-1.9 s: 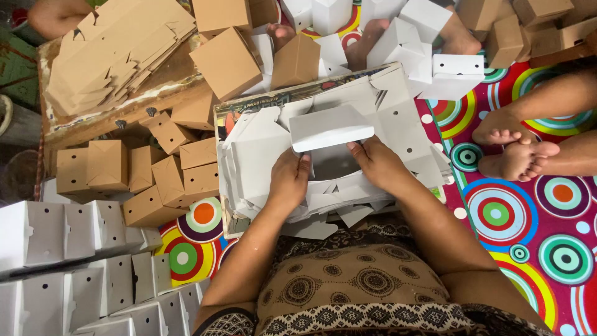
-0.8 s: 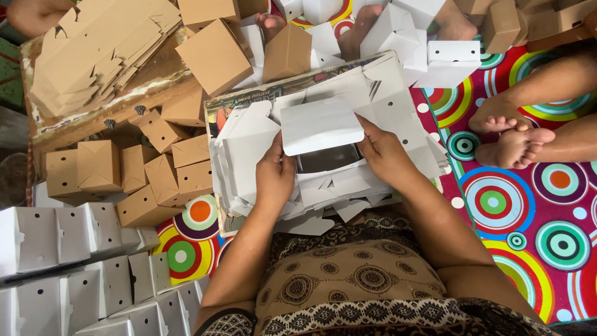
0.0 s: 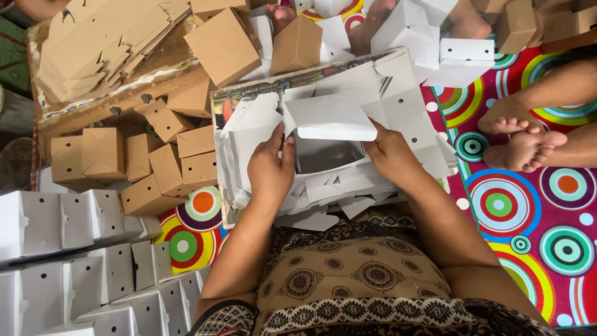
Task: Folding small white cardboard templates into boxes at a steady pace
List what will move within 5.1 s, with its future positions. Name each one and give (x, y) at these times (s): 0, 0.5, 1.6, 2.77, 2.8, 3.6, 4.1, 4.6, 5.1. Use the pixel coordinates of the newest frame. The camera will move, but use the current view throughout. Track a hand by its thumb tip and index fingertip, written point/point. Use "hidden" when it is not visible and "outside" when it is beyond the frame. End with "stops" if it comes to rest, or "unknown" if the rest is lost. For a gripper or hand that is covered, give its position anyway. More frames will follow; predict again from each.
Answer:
left hand: (288, 140)/(280, 125) (287, 154)/(284, 128) (309, 165)/(305, 136) (316, 169)/(311, 145) stops
right hand: (369, 139)/(362, 117) (359, 138)/(353, 116) (348, 156)/(346, 126) (352, 162)/(346, 137) stops

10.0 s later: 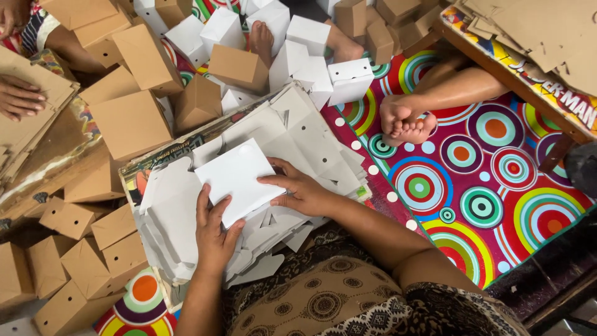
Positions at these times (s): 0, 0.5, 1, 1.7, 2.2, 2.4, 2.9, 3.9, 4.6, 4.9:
left hand: (243, 220)/(228, 197) (239, 220)/(227, 198) (243, 219)/(228, 197) (243, 220)/(228, 198) (243, 220)/(229, 199) (239, 221)/(227, 199) (243, 220)/(229, 199) (247, 236)/(229, 209) (271, 252)/(266, 226) (266, 247)/(264, 225)
right hand: (271, 202)/(259, 179) (272, 202)/(258, 179) (272, 201)/(260, 179) (272, 202)/(260, 180) (271, 202)/(257, 181) (270, 203)/(256, 181) (271, 203)/(260, 181) (290, 207)/(276, 156) (283, 197)/(266, 172) (320, 228)/(305, 205)

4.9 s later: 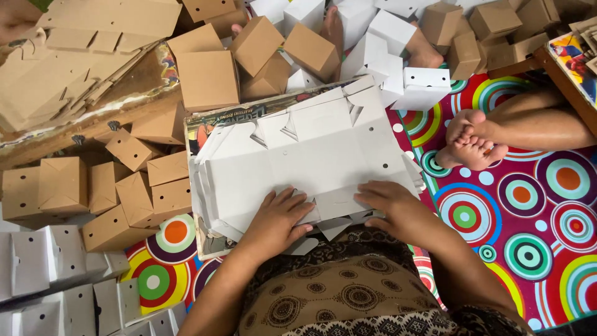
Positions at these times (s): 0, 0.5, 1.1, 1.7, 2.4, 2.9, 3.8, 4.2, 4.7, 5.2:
right hand: (368, 225)/(358, 199) (381, 205)/(376, 175) (539, 184)/outside (353, 196)/(354, 204) (363, 199)/(352, 203) (355, 192)/(344, 193) (477, 173)/(545, 113) (376, 187)/(378, 142) (343, 184)/(339, 164) (343, 184)/(338, 163)

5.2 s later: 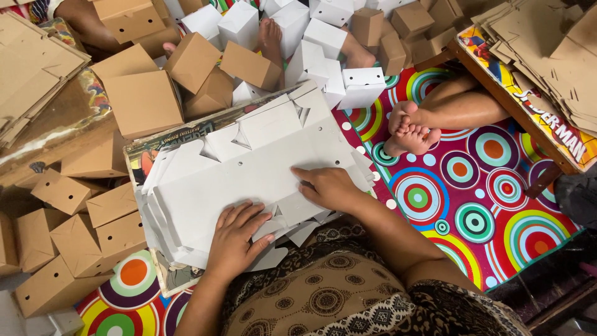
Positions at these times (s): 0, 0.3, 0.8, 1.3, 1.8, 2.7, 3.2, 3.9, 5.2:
left hand: (272, 237)/(270, 215) (272, 236)/(270, 214) (270, 235)/(270, 215) (251, 223)/(259, 210) (221, 220)/(238, 209) (287, 239)/(279, 207) (299, 240)/(293, 215) (286, 221)/(284, 213) (282, 230)/(280, 206)
right hand: (302, 187)/(294, 168) (301, 187)/(294, 167) (302, 187)/(294, 168) (324, 217)/(312, 192) (340, 206)/(331, 185) (325, 185)/(325, 165) (323, 184)/(323, 169) (334, 179)/(333, 173) (325, 204)/(318, 178)

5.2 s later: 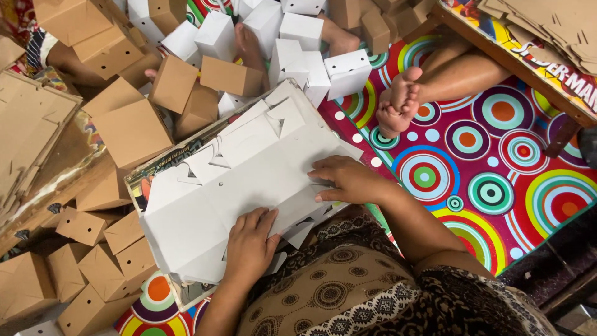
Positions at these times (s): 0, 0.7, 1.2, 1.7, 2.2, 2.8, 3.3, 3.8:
right hand: (317, 201)/(309, 176) (316, 200)/(311, 179) (315, 200)/(311, 179) (314, 186)/(305, 158) (319, 177)/(301, 170) (312, 179)/(301, 168) (315, 172)/(304, 163) (314, 173)/(302, 163)

